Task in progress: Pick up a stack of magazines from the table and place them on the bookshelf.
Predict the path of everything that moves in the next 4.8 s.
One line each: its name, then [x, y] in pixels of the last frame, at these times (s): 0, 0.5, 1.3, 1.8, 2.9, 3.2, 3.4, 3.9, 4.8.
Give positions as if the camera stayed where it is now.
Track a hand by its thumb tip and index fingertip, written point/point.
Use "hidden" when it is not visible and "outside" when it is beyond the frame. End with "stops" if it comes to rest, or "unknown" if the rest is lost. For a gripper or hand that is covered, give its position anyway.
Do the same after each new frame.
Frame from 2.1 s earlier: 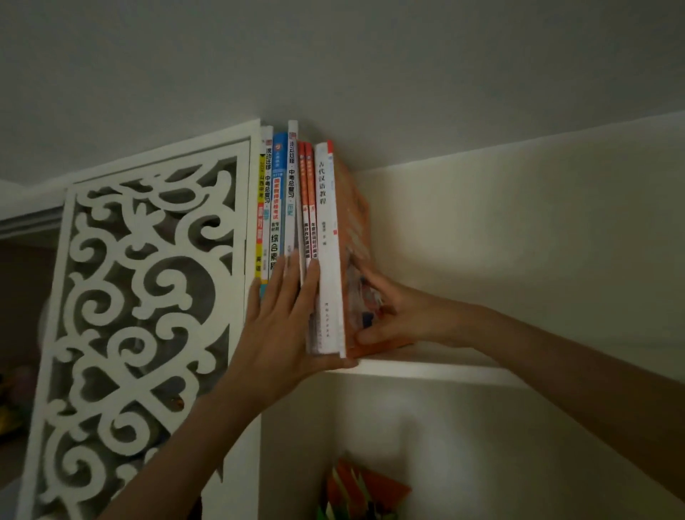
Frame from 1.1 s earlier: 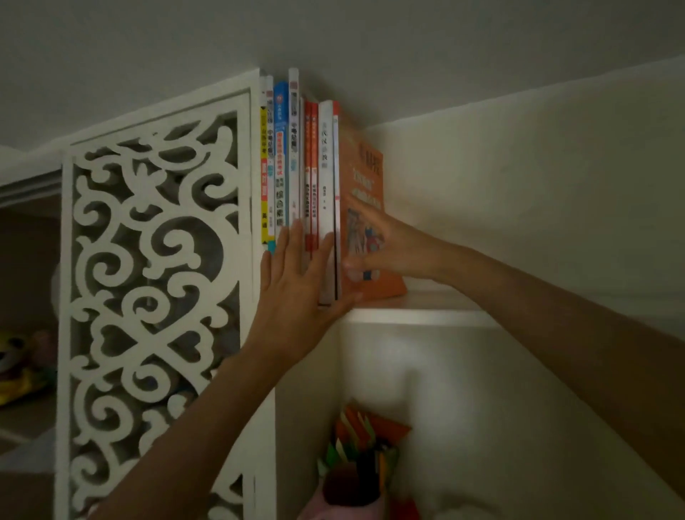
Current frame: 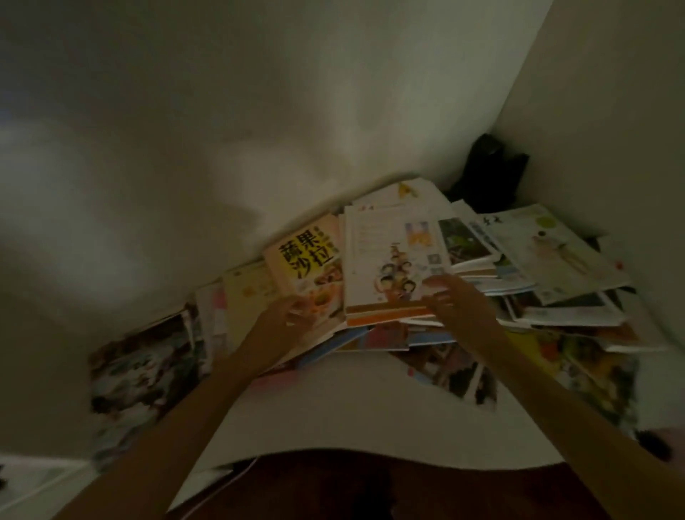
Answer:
stack of Reader magazines: [394, 263] [403, 250] [407, 250] [407, 178] [433, 231] [430, 228] [431, 231] [464, 244] [509, 177]
left hand: [314, 317]/[314, 309] [353, 265]/[354, 268] [348, 255]/[349, 271] [359, 165]/[363, 156] [381, 237]/[384, 238] [394, 229]/[372, 228] [399, 220]/[384, 227] [430, 229]/[408, 241] [471, 172]/[461, 155]
right hand: [422, 297]/[425, 285] [431, 261]/[448, 263] [431, 283]/[427, 275] [507, 151]/[501, 174] [445, 202]/[448, 203] [427, 196]/[436, 195] [430, 203]/[449, 224] [473, 246]/[468, 240] [511, 184]/[519, 178]

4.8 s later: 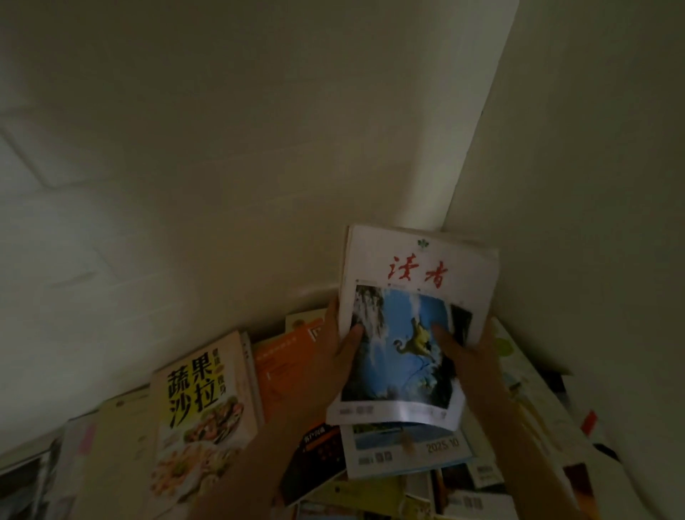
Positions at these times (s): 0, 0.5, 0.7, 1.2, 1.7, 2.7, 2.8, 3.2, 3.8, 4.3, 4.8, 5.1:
stack of Reader magazines: [409, 332] [416, 394] [412, 390] [397, 395] [348, 352] outside outside outside outside hidden hidden hidden
left hand: [365, 321]/[357, 296] [379, 384]/[361, 376] [371, 375]/[352, 374] [363, 354]/[348, 345] [315, 337]/[309, 308] outside outside outside outside unknown
right hand: [428, 325]/[447, 309] [418, 366]/[427, 356] [417, 364]/[423, 348] [403, 371]/[410, 381] [384, 364]/[390, 317] outside outside outside outside unknown

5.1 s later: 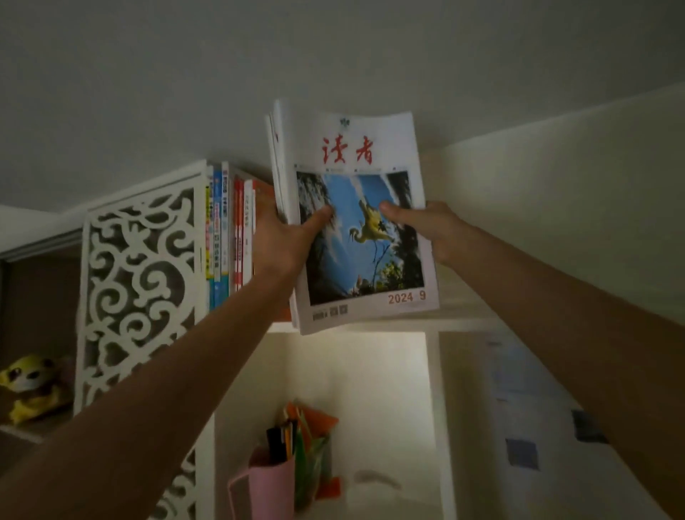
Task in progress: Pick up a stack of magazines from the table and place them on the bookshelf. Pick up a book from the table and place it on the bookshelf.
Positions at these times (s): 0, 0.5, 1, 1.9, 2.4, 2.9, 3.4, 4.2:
stack of Reader magazines: [355, 220] [310, 244] [283, 252] [271, 254] stops
left hand: [329, 209]/[298, 206] [303, 227]/[273, 226] [294, 302]/[266, 246] [274, 322]/[270, 297] outside outside outside outside
right hand: [376, 208]/[389, 218] [315, 256]/[364, 241] [295, 294]/[296, 240] [289, 293]/[300, 251] outside outside outside unknown

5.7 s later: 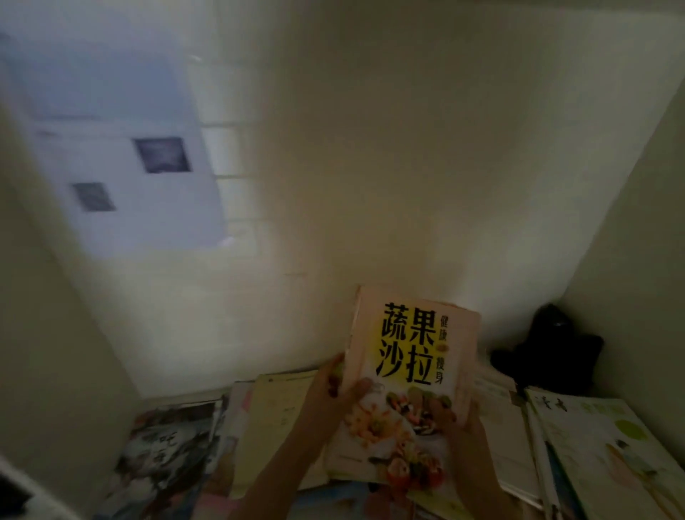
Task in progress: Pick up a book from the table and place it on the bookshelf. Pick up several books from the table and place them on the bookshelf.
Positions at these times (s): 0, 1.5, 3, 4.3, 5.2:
stack of yellow, green and white textbooks: [276, 429] [276, 429] [276, 429] [356, 419] [371, 417]

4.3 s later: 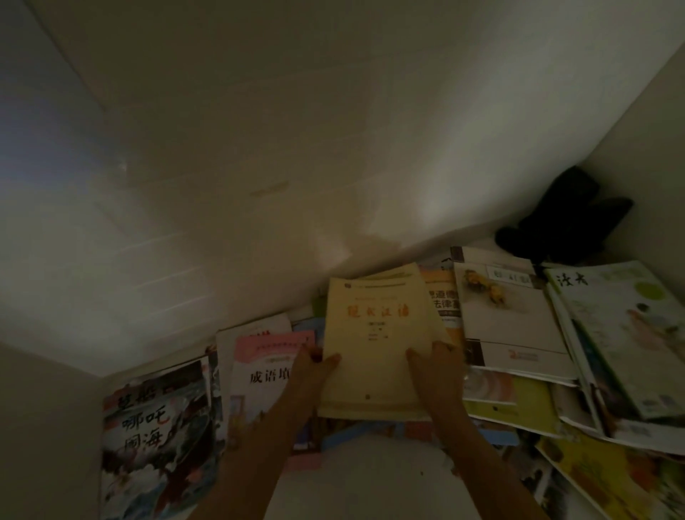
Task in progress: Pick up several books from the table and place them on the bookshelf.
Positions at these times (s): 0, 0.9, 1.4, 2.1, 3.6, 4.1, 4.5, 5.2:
stack of yellow, green and white textbooks: [377, 345] [392, 335] [389, 364] [415, 353] [464, 310] [235, 441] hidden hidden
left hand: [339, 352]/[328, 352] [361, 317]/[345, 330] [364, 344]/[350, 341] [334, 325]/[353, 330] [437, 330]/[415, 296] [192, 454]/[144, 438] unknown
right hand: [410, 350]/[431, 347] [422, 313]/[437, 312] [459, 318]/[482, 310] [378, 362]/[394, 361] [481, 333]/[503, 297] [285, 409]/[303, 373] unknown

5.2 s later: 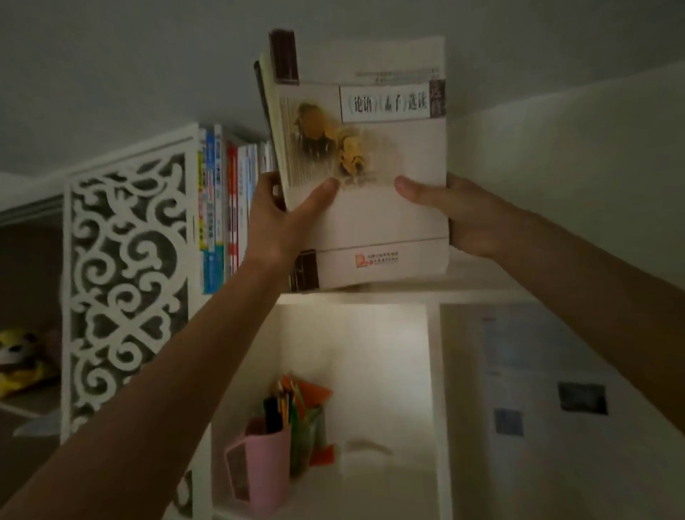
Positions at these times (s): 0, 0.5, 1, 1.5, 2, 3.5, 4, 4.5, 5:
stack of yellow, green and white textbooks: [362, 166] [344, 221] [330, 223] [327, 225] [339, 241] hidden hidden hidden hidden
left hand: [331, 182]/[301, 170] [343, 223]/[307, 203] [346, 278]/[313, 215] [323, 280]/[303, 217] [420, 325]/[425, 306] outside outside outside outside
right hand: [393, 185]/[388, 181] [363, 242]/[376, 230] [349, 278]/[347, 214] [326, 274]/[327, 202] [458, 276]/[455, 258] outside unknown

